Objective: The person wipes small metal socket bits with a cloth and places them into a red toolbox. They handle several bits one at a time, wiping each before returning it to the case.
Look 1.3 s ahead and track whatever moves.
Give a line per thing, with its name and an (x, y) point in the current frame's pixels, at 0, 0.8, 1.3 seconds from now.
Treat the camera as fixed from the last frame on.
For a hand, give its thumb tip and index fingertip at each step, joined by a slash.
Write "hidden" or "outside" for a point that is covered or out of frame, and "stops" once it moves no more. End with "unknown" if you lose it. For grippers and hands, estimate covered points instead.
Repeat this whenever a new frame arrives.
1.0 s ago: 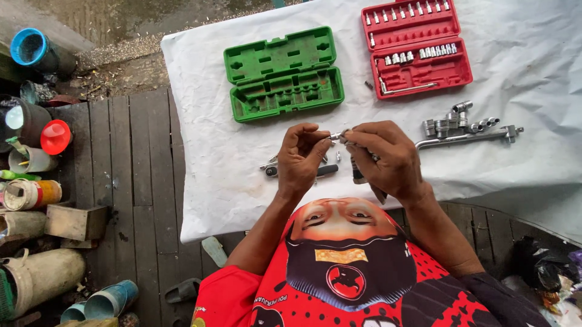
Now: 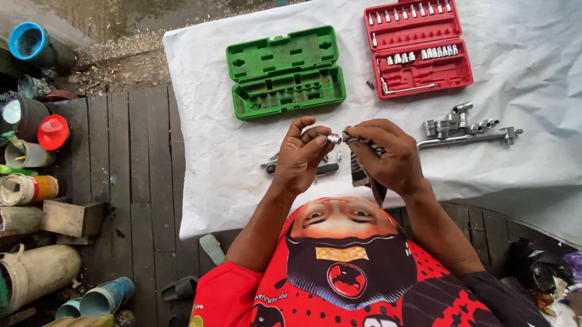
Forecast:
small chrome socket bit: (334, 139) (319, 146) (302, 155)
dark striped cloth: (365, 166) (342, 175) (315, 184)
left hand: (322, 137)/(312, 120) (308, 138)/(299, 127) (298, 148)/(292, 130)
right hand: (353, 140)/(350, 131) (333, 150)/(331, 140) (306, 158)/(302, 150)

